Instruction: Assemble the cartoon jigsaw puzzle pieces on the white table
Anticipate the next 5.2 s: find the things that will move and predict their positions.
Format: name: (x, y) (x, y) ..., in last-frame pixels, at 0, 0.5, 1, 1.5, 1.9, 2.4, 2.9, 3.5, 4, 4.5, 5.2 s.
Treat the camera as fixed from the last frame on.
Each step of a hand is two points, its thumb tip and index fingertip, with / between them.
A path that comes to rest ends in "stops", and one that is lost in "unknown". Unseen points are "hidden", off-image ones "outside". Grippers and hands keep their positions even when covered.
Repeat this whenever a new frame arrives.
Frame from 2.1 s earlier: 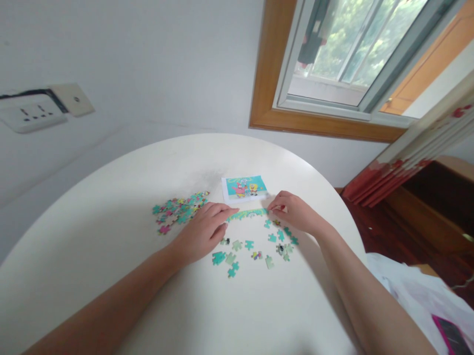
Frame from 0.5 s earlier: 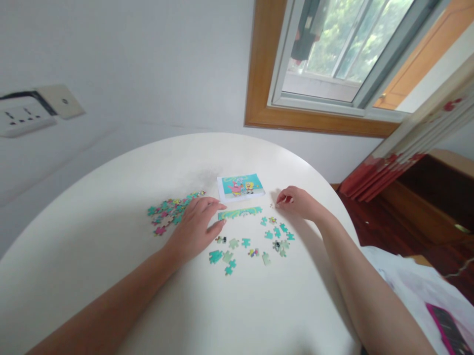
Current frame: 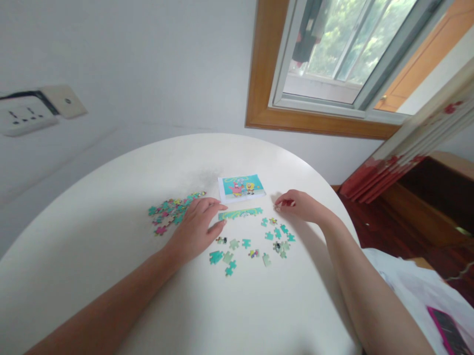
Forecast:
pale gray-green puzzle piece: (276, 206) (282, 204) (285, 207) stops
black-and-white patterned puzzle piece: (277, 247) (277, 247) (277, 247) (277, 247) (277, 247) (278, 249) (277, 221) (282, 216) stops
right hand: (282, 208)/(277, 208) (286, 201)/(284, 206) (289, 204)/(290, 211) (284, 212)/(277, 214) (285, 221)/(275, 222) (288, 251)/(280, 249) (282, 221)/(278, 224) (286, 212)/(286, 213) (243, 244)/(234, 250) (218, 264)/(216, 259) (230, 251)/(227, 247)

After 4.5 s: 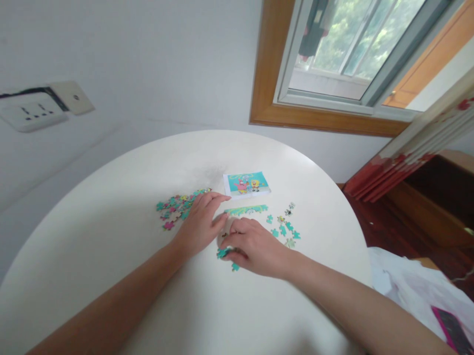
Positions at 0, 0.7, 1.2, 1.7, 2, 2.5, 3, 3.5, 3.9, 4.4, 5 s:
right hand: (224, 258)/(222, 254) (236, 247)/(233, 242) (238, 253)/(233, 254) (240, 270)/(236, 272) (236, 269)/(235, 274) (272, 212)/(263, 215) (266, 257)/(260, 244) (272, 228)/(264, 229) (283, 213)/(271, 212) (298, 204)/(289, 201) (280, 224)/(269, 219)

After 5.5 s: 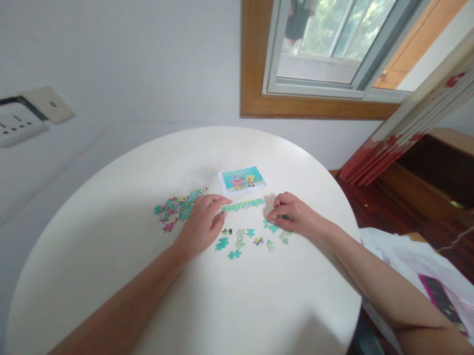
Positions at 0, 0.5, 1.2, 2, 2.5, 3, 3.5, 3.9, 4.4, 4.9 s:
right hand: (275, 220)/(268, 219) (297, 194)/(290, 193) (296, 196)/(288, 194) (290, 206)/(288, 204) (294, 199)/(289, 197) (288, 206)/(280, 206) (291, 204)/(280, 206) (291, 204)/(280, 206) (290, 204)/(280, 205) (249, 239)/(249, 230)

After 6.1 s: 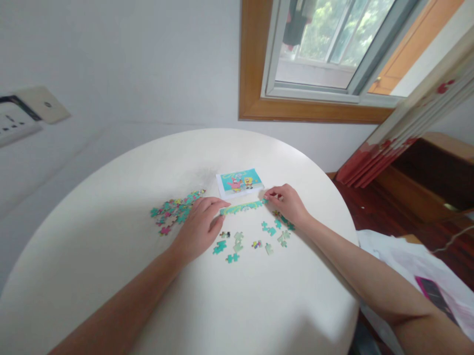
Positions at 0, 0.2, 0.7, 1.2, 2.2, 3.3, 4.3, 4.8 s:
teal puzzle piece: (265, 200) (264, 202) (256, 227) hidden hidden hidden (257, 229) (257, 229)
teal puzzle piece: (218, 248) (218, 248) (218, 248) (218, 248) (218, 252) (221, 251) (267, 194) (270, 198)
right hand: (268, 197)/(265, 199) (268, 198)/(265, 199) (260, 220)/(257, 223) (225, 252)/(220, 244) (223, 254)/(219, 250) (223, 254)/(220, 252) (272, 193)/(267, 188) (271, 192)/(266, 194)

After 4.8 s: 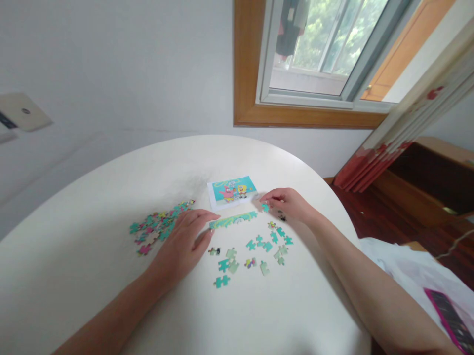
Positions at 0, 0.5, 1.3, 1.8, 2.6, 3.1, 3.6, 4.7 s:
teal puzzle piece: (265, 208) (263, 212) (283, 201) stops
teal puzzle piece: (288, 240) (288, 240) (288, 240) (288, 242) (269, 214) (268, 203) (262, 206) (271, 206)
right hand: (266, 202)/(261, 203) (267, 204)/(259, 206) (292, 213)/(288, 213) (300, 243)/(295, 245) (274, 219)/(272, 215) (265, 210)/(269, 200) (264, 204)/(267, 206) (271, 201)/(274, 205)

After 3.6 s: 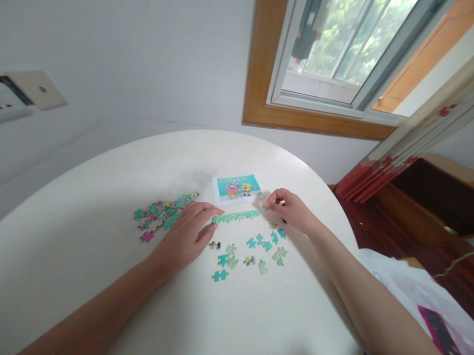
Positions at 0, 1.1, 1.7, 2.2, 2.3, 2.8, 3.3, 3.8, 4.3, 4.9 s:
teal puzzle piece: (266, 205) (274, 207) (279, 207) (279, 207) (279, 207) (279, 207) (279, 207) (279, 207) hidden hidden
teal puzzle piece: (267, 246) (267, 246) (267, 246) (267, 246) (268, 246) (268, 230) (267, 222) (269, 228) (272, 236) (272, 236)
teal puzzle piece: (259, 240) (259, 240) (259, 240) (259, 240) (259, 240) (259, 240) (259, 240) (259, 239) (261, 220) (266, 203)
right hand: (268, 203)/(270, 206) (275, 202)/(276, 206) (282, 227)/(274, 231) (274, 249)/(269, 249) (275, 247)/(271, 249) (278, 230)/(265, 233) (275, 225)/(268, 223) (268, 242)/(258, 240) (269, 224)/(262, 224) (264, 197)/(266, 199)

